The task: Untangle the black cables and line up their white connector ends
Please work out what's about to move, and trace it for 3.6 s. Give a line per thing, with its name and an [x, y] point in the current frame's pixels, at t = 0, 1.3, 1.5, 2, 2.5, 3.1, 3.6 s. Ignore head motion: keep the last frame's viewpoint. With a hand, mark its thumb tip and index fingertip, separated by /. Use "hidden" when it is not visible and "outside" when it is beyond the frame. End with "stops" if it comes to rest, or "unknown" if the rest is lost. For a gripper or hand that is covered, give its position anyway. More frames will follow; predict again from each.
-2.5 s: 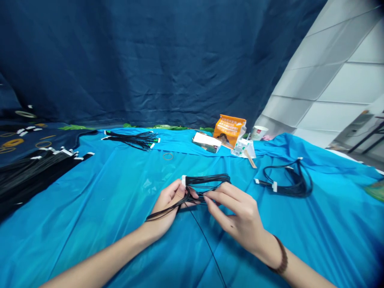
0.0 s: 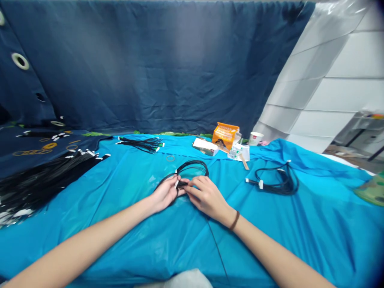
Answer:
black cable bundle with white connector: [185, 174] [188, 178] [188, 181] [190, 182] [190, 183] [191, 184] [189, 181]
left hand: [181, 177]/[181, 178] [180, 177]/[185, 181] [182, 177]/[188, 183] [185, 179]/[190, 184] [186, 182]/[190, 187] [187, 185]/[190, 192] [184, 179]/[189, 186]
right hand: [189, 193]/[184, 190] [221, 162]/[217, 157] [200, 181]/[196, 183] [195, 186]/[193, 192] [194, 186]/[194, 194] [193, 188]/[189, 192] [194, 185]/[189, 182]

